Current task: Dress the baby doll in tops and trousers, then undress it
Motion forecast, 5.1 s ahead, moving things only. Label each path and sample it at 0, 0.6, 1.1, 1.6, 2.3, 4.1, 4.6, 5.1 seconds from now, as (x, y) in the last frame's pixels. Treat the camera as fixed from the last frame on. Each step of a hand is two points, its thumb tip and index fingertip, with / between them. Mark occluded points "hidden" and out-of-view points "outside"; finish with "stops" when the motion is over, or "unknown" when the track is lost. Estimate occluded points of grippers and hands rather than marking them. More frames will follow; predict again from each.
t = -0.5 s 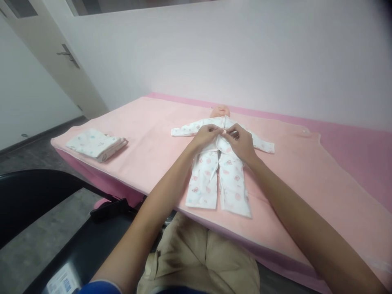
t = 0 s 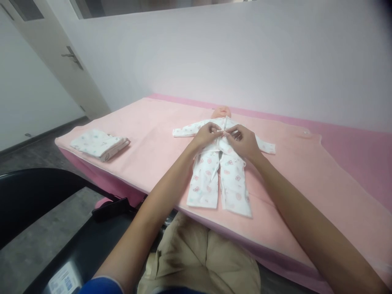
left hand: (225, 133)/(220, 131) (223, 125)/(220, 125) (223, 125)/(220, 127) (223, 124)/(218, 129) (225, 124)/(223, 126) stops
right hand: (227, 134)/(228, 133) (226, 127)/(227, 124) (225, 126)/(227, 125) (224, 126)/(228, 128) (227, 127)/(229, 127) (228, 123)/(229, 123) (227, 125)/(227, 124) (225, 126)/(228, 124)

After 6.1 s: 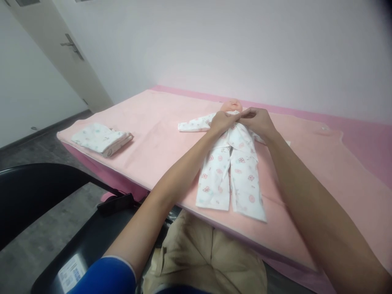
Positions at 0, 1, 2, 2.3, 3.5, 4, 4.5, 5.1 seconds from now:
right hand: (232, 121)/(240, 118) (236, 120)/(238, 118) (234, 119)/(239, 116) (234, 118)/(239, 116) (236, 115)/(237, 112) (238, 111)/(240, 111) stops

